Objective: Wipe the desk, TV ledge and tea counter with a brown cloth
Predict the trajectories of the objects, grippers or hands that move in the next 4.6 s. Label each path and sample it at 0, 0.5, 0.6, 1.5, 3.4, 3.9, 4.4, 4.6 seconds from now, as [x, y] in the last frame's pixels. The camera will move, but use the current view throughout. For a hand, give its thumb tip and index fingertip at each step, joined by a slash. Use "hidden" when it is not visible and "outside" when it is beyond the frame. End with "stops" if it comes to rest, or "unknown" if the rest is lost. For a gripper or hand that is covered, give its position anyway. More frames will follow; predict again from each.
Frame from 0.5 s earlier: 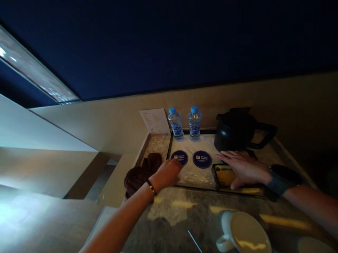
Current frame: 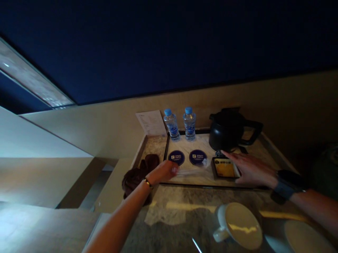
clear plastic packet of stirrers: [190, 169] [196, 163] [198, 165] [203, 166] [187, 178] stops
white mug: [239, 226] [239, 226] [239, 226] [239, 226] [251, 228] [174, 152] stops
white mug: [301, 238] [301, 238] [301, 238] [301, 238] [301, 238] [235, 183] [204, 157] [193, 149]
left hand: [175, 174]/[175, 176] [190, 172]/[188, 173] [192, 173]/[192, 174] [194, 180]/[192, 180] [251, 234]/[258, 214] [176, 155]/[173, 140] stops
right hand: [238, 179]/[222, 151] [202, 162]/[200, 161] [200, 159]/[200, 164] [210, 156]/[207, 160] [252, 178]/[242, 154] unknown

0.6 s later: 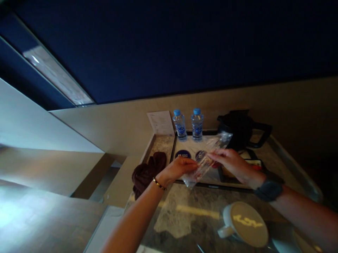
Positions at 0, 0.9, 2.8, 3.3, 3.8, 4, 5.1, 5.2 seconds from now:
brown cloth: [147, 173] [147, 173] [147, 173] [147, 173] [147, 173] [147, 173] [154, 187] [162, 192]
clear plastic packet of stirrers: [206, 160] [210, 162] [193, 175] stops
white mug: [245, 224] [245, 224] [257, 229] [181, 151] stops
white mug: [286, 238] [286, 238] [286, 238] [235, 183] [210, 156] [201, 146] [206, 149] [206, 149]
left hand: [200, 168]/[199, 170] [201, 176]/[199, 176] [256, 231]/[264, 213] [184, 152]/[181, 138] [184, 152]/[179, 139] [184, 152]/[179, 140] [156, 199]/[156, 188] [166, 204]/[165, 193]
right hand: [208, 155]/[207, 161] [217, 152]/[214, 157] [260, 180]/[250, 156] unknown

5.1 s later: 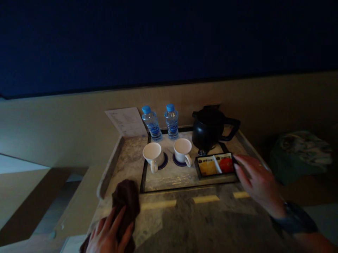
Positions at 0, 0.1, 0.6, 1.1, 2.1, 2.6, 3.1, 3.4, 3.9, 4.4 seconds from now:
brown cloth: [121, 211] [134, 214] [260, 194] [223, 206] [249, 154] [258, 151] [279, 132] [303, 110] [226, 104] [288, 62]
left hand: [128, 223]/[127, 208] [140, 226]/[139, 211] [264, 201]/[255, 189] [217, 211]/[213, 197] [238, 159]/[235, 148] [246, 152]/[241, 147] unknown
right hand: [235, 168]/[232, 158] [256, 177]/[251, 167] [265, 180]/[254, 170] [246, 172]/[236, 168] [274, 156]/[264, 153] [302, 150]/[287, 152] [281, 138]/[267, 138] [242, 128]/[229, 123] [235, 128]/[230, 129] outside

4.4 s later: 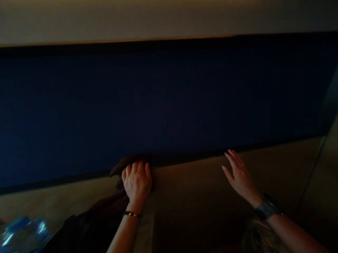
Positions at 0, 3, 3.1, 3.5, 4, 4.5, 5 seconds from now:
brown cloth: [127, 179] outside outside outside outside hidden hidden
left hand: [147, 164]/[143, 165] outside outside [135, 238]/[131, 229] outside unknown

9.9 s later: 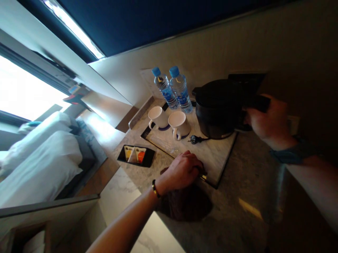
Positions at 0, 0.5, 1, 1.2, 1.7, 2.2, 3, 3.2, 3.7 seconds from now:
left hand: [195, 171]/[202, 174] [209, 181]/[210, 185] [184, 169]/[195, 174] [198, 163]/[203, 166] [204, 180]/[213, 188] [208, 172]/[210, 175] [208, 171]/[209, 174] [215, 162]/[214, 163] [211, 158]/[211, 160]
right hand: [246, 109]/[249, 112] [245, 108]/[249, 111] [246, 108]/[249, 112] [246, 108]/[249, 111] [246, 108]/[250, 111] [240, 135]/[256, 119] [221, 156]/[232, 153] stops

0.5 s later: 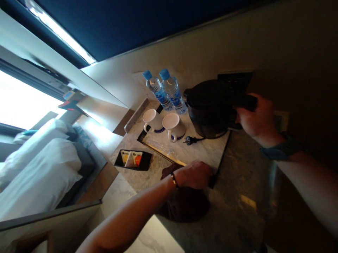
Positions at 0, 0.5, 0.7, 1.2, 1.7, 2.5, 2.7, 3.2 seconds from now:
left hand: [206, 181]/[207, 186] [180, 171]/[191, 176] [194, 164]/[200, 167] [200, 181]/[209, 189] [204, 172]/[207, 176] [205, 171]/[206, 175] [211, 162]/[210, 163] [207, 158]/[207, 160]
right hand: [235, 107]/[239, 110] [237, 108]/[240, 111] [237, 108]/[240, 110] [237, 108]/[241, 111] [233, 134]/[247, 118] [217, 155]/[227, 152] stops

